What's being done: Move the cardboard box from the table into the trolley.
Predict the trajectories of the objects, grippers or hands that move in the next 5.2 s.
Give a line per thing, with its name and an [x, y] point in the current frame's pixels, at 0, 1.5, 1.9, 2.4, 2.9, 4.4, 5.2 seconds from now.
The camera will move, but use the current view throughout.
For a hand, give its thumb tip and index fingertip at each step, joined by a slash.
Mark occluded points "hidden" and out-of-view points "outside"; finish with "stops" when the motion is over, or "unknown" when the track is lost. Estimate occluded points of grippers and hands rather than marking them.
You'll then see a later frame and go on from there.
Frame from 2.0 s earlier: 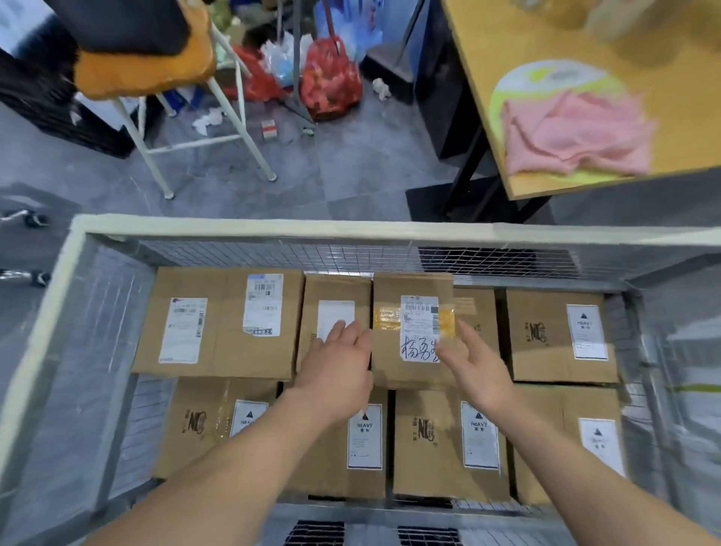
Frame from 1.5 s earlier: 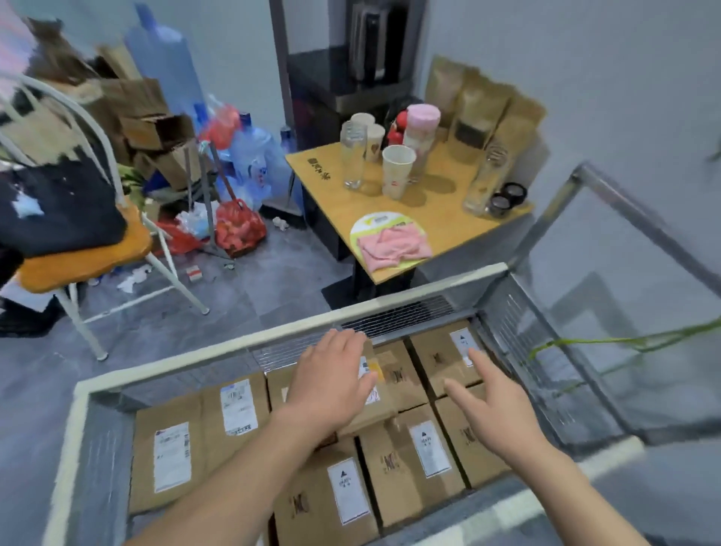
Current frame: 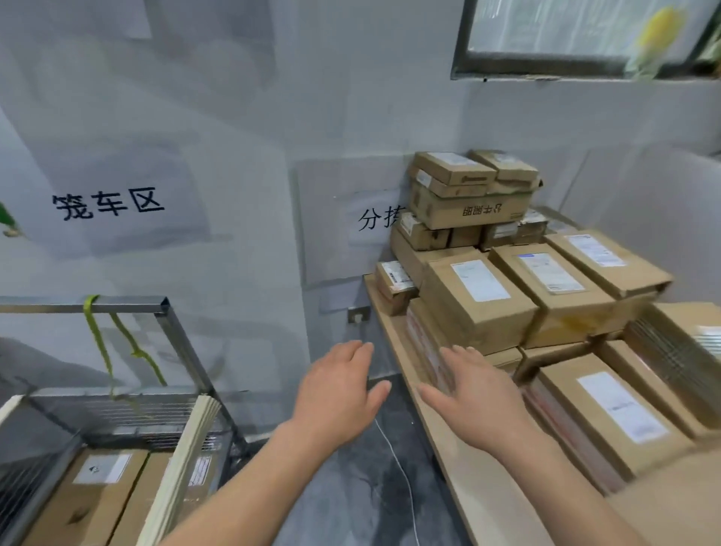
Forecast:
plain cardboard box with white label: [608, 419] [632, 389] [612, 409] [538, 456] [511, 468] [318, 451] [1, 446]
left hand: [388, 373]/[371, 331] [591, 401]/[577, 377] [575, 424]/[558, 402] [504, 467]/[505, 430] [476, 475]/[479, 439] [295, 479]/[285, 428] [3, 494]/outside
right hand: [421, 379]/[441, 355] [625, 410]/[638, 414] [605, 439]/[630, 427] [536, 484]/[569, 480] [506, 495]/[536, 492] [360, 449]/[362, 416] [100, 419]/[128, 386]

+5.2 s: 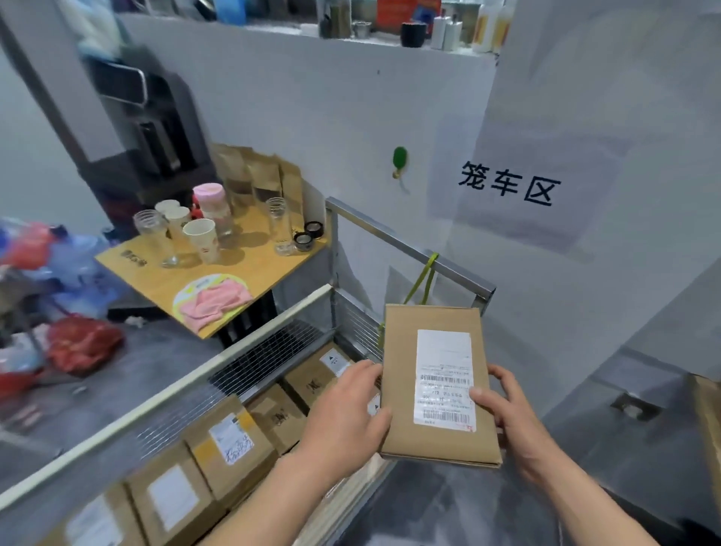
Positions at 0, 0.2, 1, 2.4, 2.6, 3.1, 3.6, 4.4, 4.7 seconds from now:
plain cardboard box with white label: [438, 383] [406, 360] [333, 354] [317, 401] [313, 404] [285, 412] [279, 407] [272, 401] [269, 399]
left hand: [391, 400]/[388, 358] [359, 376]/[346, 340] [293, 381]/[268, 360] [280, 423]/[263, 417] [283, 423]/[268, 419] [276, 440]/[261, 434] [271, 438]/[256, 426] [282, 352]/[271, 331] [329, 326]/[316, 304]
right hand: [470, 394]/[473, 365] [436, 361]/[433, 338] [352, 338]/[346, 323] [323, 379]/[321, 371] [318, 382]/[317, 373] [292, 390]/[292, 384] [284, 395]/[283, 379] [310, 344]/[317, 326] [359, 319]/[370, 306]

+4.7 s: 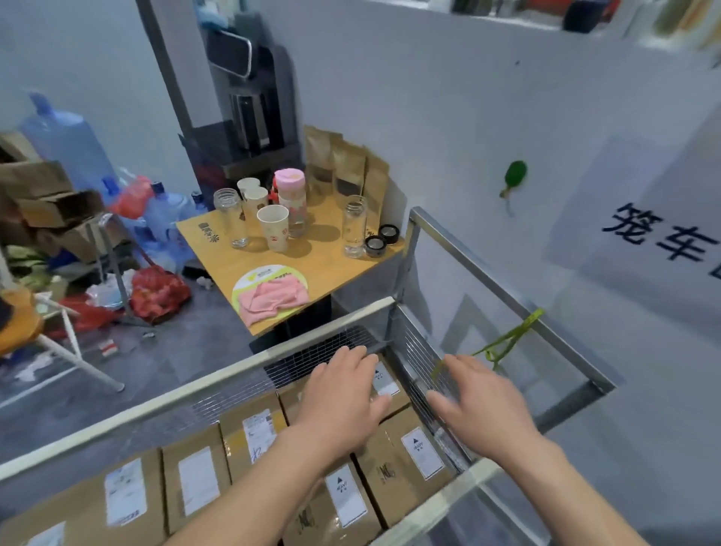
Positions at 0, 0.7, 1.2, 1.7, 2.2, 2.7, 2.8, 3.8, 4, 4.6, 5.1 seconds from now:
left hand: [390, 386]/[379, 349] [655, 503]/[606, 430] outside outside unknown
right hand: [428, 385]/[444, 366] [701, 517]/[709, 474] outside unknown

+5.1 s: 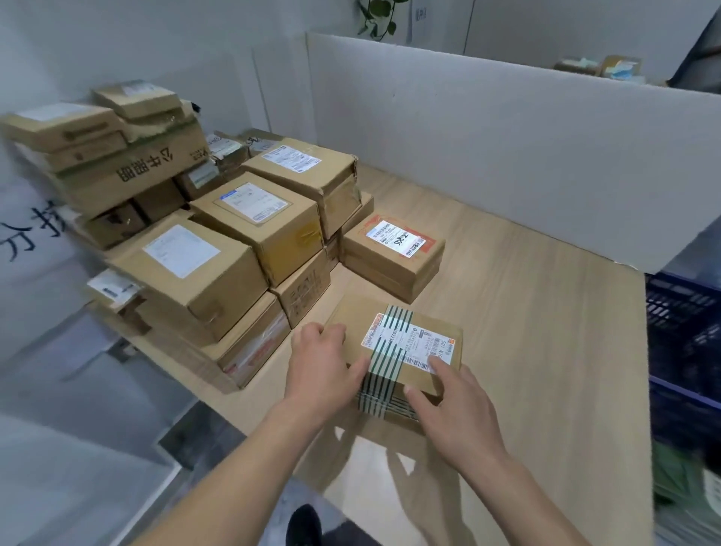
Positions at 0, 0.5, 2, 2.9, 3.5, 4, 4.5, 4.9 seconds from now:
cardboard box with green striped tape: [394, 355] [358, 395] [324, 437] outside outside outside outside outside
left hand: [366, 348]/[345, 327] [320, 398]/[310, 376] [293, 457]/[282, 434] outside outside unknown
right hand: [411, 380]/[425, 348] [354, 441]/[365, 409] [349, 420]/[347, 422] outside/[174, 522] outside outside outside outside

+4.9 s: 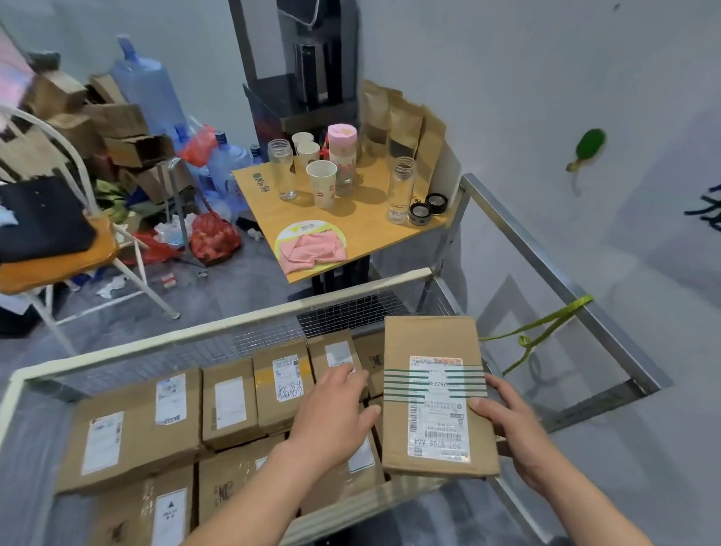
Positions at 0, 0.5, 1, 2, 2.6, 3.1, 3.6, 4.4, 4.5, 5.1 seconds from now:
cardboard box with green striped tape: [437, 394] [400, 360] [393, 356] [381, 358] [379, 359] [390, 359] stops
left hand: [378, 399]/[367, 361] [348, 365]/[340, 338] [359, 368]/[353, 345] [370, 386]/[365, 361] [361, 386]/[358, 366] [354, 358]/[351, 337] [385, 333]/[384, 301] [674, 524]/[662, 436] outside outside
right hand: [468, 408]/[467, 375] [424, 365]/[425, 344] [411, 353]/[411, 342] [392, 353]/[387, 348] [390, 364]/[394, 340] [382, 354]/[386, 336] [422, 331]/[431, 320] outside outside outside

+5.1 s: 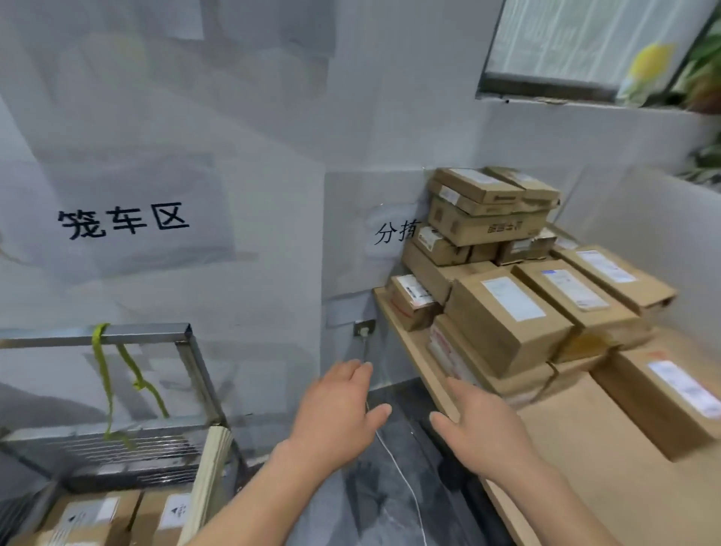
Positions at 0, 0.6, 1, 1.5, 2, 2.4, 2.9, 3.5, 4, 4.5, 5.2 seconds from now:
cardboard box with red print and label marked 508-2: [667, 394] [667, 394] [667, 394] [667, 395] [652, 422] [617, 464] [561, 506] [559, 521] [521, 514] [425, 479] [250, 464]
left hand: [390, 397]/[370, 351] [575, 420]/[557, 379] [672, 426]/[647, 394] [674, 422]/[652, 394] [643, 438]/[619, 407] [614, 488]/[592, 456] [556, 538]/[537, 500] [548, 526]/[535, 503] [505, 509]/[495, 505] [394, 499]/[384, 467] [134, 523]/[115, 481]
right hand: [432, 410]/[444, 386] [610, 432]/[625, 410] [705, 441]/[717, 444] [684, 396]/[709, 384] [669, 426]/[686, 399] [640, 483]/[664, 444] [571, 536]/[605, 501] [597, 533]/[592, 521] [574, 528]/[558, 503] [479, 497]/[462, 464] [275, 471]/[273, 440]

